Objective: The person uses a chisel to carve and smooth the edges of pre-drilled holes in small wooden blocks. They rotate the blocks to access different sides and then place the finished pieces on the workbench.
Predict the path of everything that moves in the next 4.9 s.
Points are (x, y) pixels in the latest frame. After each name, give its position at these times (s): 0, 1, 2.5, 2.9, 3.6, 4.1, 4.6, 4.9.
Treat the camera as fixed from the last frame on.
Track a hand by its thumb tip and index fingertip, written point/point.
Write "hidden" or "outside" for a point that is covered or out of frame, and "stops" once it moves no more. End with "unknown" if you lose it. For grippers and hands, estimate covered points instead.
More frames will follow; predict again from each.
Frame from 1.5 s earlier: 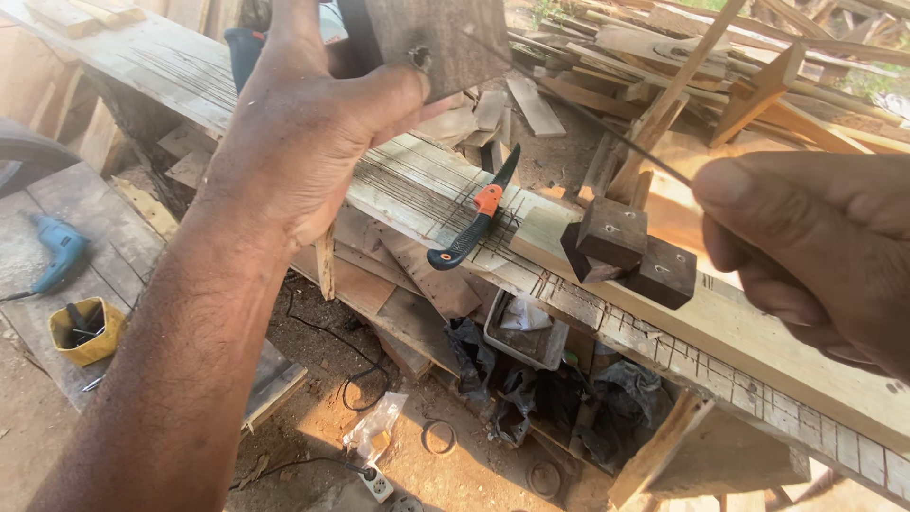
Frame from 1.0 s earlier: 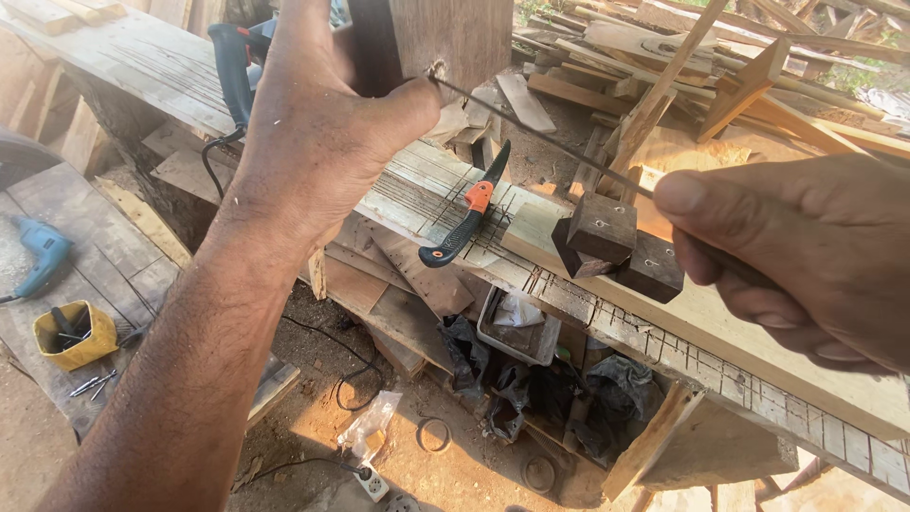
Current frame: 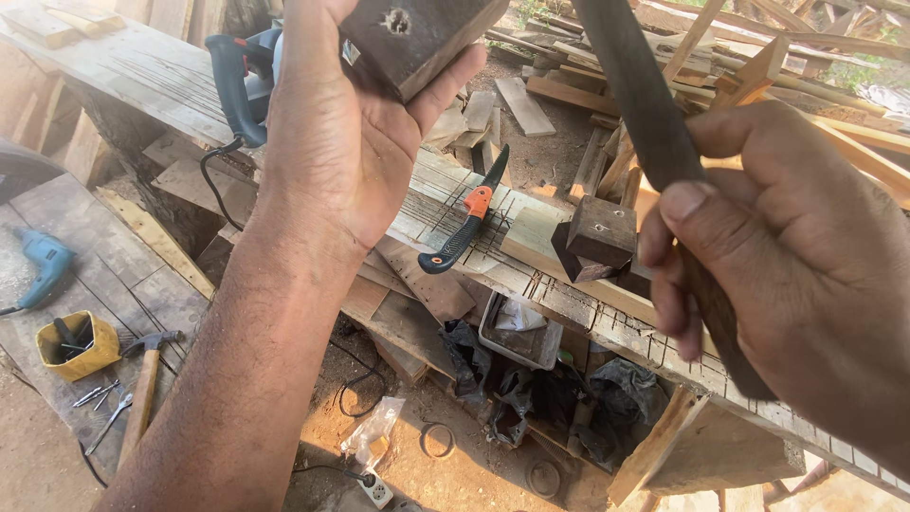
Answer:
dark wooden block with two drilled holes: (424, 31) (467, 48) (482, 40) (486, 40) (490, 47) (477, 39) (485, 44) (479, 56)
long dark knife-like chisel: (665, 154) (553, 63) (656, 160) (643, 178) (640, 184) (676, 228) (644, 185) (668, 251)
left hand: outside (414, 25)/outside (434, 22)/outside (443, 20)/outside (450, 32)/(418, 2) (432, 31)/outside (445, 41)/outside (443, 67)/(423, 22)
right hand: (690, 191)/(660, 166) (708, 144)/(617, 70) (691, 190)/(644, 122) (683, 215)/(632, 137) (676, 220)/(636, 149) (666, 185)/(614, 100) (667, 213)/(627, 143) (659, 205)/(571, 134)

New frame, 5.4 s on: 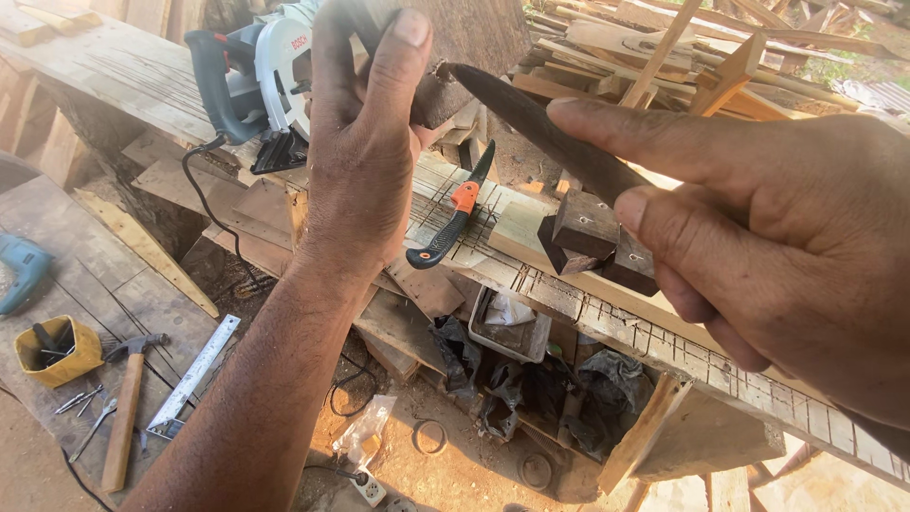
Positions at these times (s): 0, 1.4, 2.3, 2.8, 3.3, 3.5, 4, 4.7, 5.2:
dark wooden block with two drilled holes: (461, 40) (518, 94) (418, 122) (355, 76) (317, 49) (320, 53) (321, 53) (321, 54) (322, 33)
long dark knife-like chisel: (626, 185) (630, 149) (576, 124) (594, 151) (536, 203) (515, 214) (510, 210) (471, 152) (540, 214)
left hand: (407, 49)/(374, 1) (492, 110)/(448, 29) (410, 139)/(411, 125) (362, 115)/(338, 54) (342, 85)/(316, 51) (349, 86)/(319, 44) (355, 88)/(305, 36) (357, 95)/(271, 29) (368, 79)/(251, 6)
right hand: (651, 211)/(579, 135) (577, 55)/(576, 116) (539, 52)/(532, 93) (591, 168)/(575, 187) (573, 246)/(545, 172) (545, 261)/(519, 194) (534, 257)/(514, 193) (554, 248)/(520, 174) (561, 226)/(530, 158)

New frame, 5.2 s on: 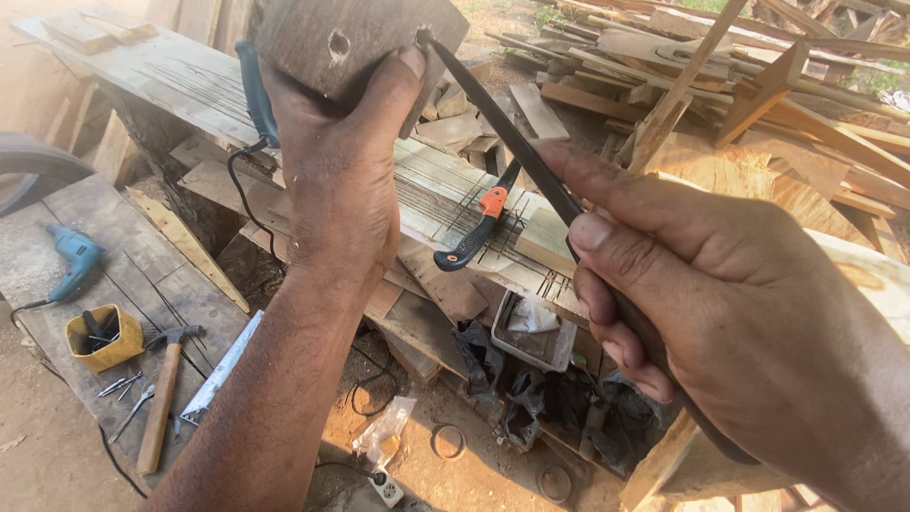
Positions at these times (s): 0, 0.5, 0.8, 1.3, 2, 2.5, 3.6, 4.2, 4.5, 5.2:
dark wooden block with two drilled holes: (367, 40) (378, 53) (377, 43) (382, 36) (365, 34) (478, 60) (513, 186) (517, 123) (525, 137) (446, 79)
long dark knife-like chisel: (572, 216) (576, 210) (594, 77) (586, 209) (607, 155) (624, 110) (600, 98) (611, 102) (602, 88) (603, 172)
left hand: (409, 83)/(302, 15) (416, 106)/(342, 32) (415, 76)/(343, 17) (418, 79)/(347, 4) (407, 55)/(334, 3) (509, 81)/(434, 66) (528, 154)/(516, 121) (471, 106)/(489, 101) (485, 96)/(496, 87) (379, 60)/(415, 58)
right hand: (593, 227)/(563, 161) (607, 249)/(561, 184) (633, 200)/(616, 112) (612, 220)/(571, 161) (633, 175)/(648, 127) (581, 57)/(580, 118) (563, 125)/(577, 162) (566, 117)/(601, 163) (568, 118)/(598, 171) (604, 179)/(593, 144)

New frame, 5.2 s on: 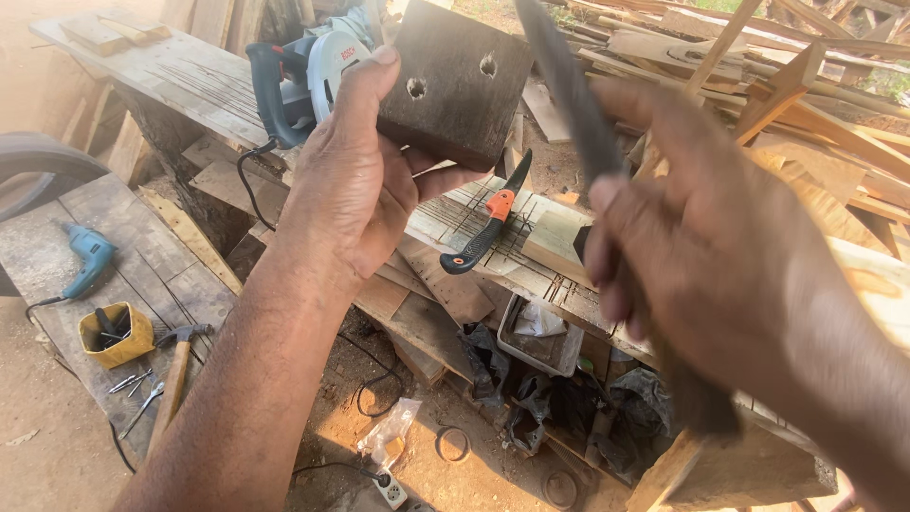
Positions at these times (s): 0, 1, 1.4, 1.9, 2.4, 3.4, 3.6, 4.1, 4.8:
dark wooden block with two drilled holes: (452, 82) (451, 72) (458, 78) (459, 86) (466, 70) (481, 85) (489, 105) (488, 87) (505, 123)
long dark knife-like chisel: (611, 178) (575, 216) (567, 230) (567, 238) (559, 252) (578, 258) (512, 183) (593, 257) (522, 168)
left hand: (384, 64)/(422, 61) (411, 73)/(421, 65) (420, 74)/(436, 62) (388, 55)/(432, 63) (388, 56)/(417, 33) (417, 62)/(431, 31) (449, 79)/(455, 59) (432, 61)/(455, 45) (474, 85)/(467, 81)
right hand: (612, 185)/(602, 149) (583, 235)/(580, 136) (567, 252)/(569, 156) (571, 271)/(578, 175) (566, 289)/(553, 191) (590, 301)/(575, 215) (600, 306)/(565, 204) (620, 307)/(591, 215) (732, 263)/(605, 198)

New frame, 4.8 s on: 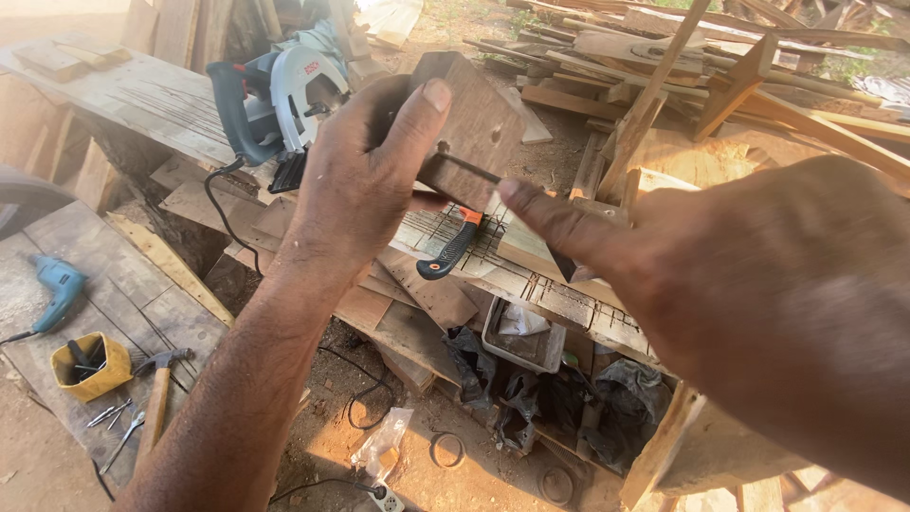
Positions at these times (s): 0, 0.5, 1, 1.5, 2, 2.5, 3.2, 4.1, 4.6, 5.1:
dark wooden block with two drilled holes: (466, 131) (475, 114) (436, 113) (464, 85) (509, 114) (422, 85) (353, 42) (355, 109) (275, 107) (302, 152)
long dark knife-like chisel: (486, 174) (605, 242) (639, 175) (699, 167) (682, 134) (652, 155) (480, 113) (518, 158) (436, 130) (438, 116)
left hand: (431, 97)/(428, 92) (437, 93)/(441, 73) (379, 82)/(426, 97) (423, 96)/(456, 100) (500, 172)/(484, 84) (427, 79)/(425, 69) (384, 75)/(328, 15) (385, 125)/(355, 104) (312, 119)/(227, 91) (307, 142)/(276, 102)
right hand: (689, 252)/(568, 198) (599, 289)/(555, 209) (636, 221)/(604, 112) (606, 144)/(623, 127) (583, 76)/(589, 82) outside/(589, 59) (559, 232)/(528, 128) (445, 143)/(465, 189) (392, 133)/(422, 189) (382, 130)/(412, 169)

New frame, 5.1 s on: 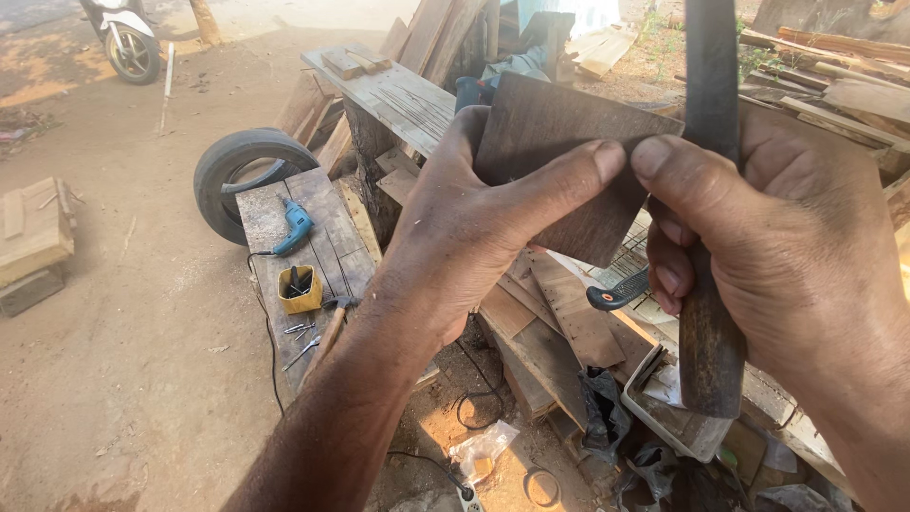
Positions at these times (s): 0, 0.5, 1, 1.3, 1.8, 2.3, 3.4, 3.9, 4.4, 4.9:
dark wooden block with two drilled holes: (569, 159) (573, 195) (587, 202) (591, 204) (542, 159) (529, 127) (506, 135) (502, 124) (497, 109) (496, 111)
long dark knife-like chisel: (711, 149) (708, 164) (727, 163) (731, 166) (740, 177) (647, 184) (713, 275) (709, 266) (715, 258) (684, 268)
left hand: (616, 151)/(549, 114) (615, 211)/(563, 110) (606, 178)/(580, 131) (607, 198)/(589, 145) (540, 135)/(516, 129) (539, 118)/(493, 67) (503, 116)/(486, 92) (525, 129)/(470, 76) (522, 119)/(458, 67) (522, 111)/(453, 63)
right hand: (652, 152)/(656, 194) (653, 161)/(648, 199) (669, 152)/(665, 204) (675, 158)/(671, 207) (745, 163)/(710, 159) (708, 285)/(696, 201) (763, 325)/(768, 345) (754, 315)/(756, 340) (717, 278)/(757, 308) (729, 310)/(742, 358)

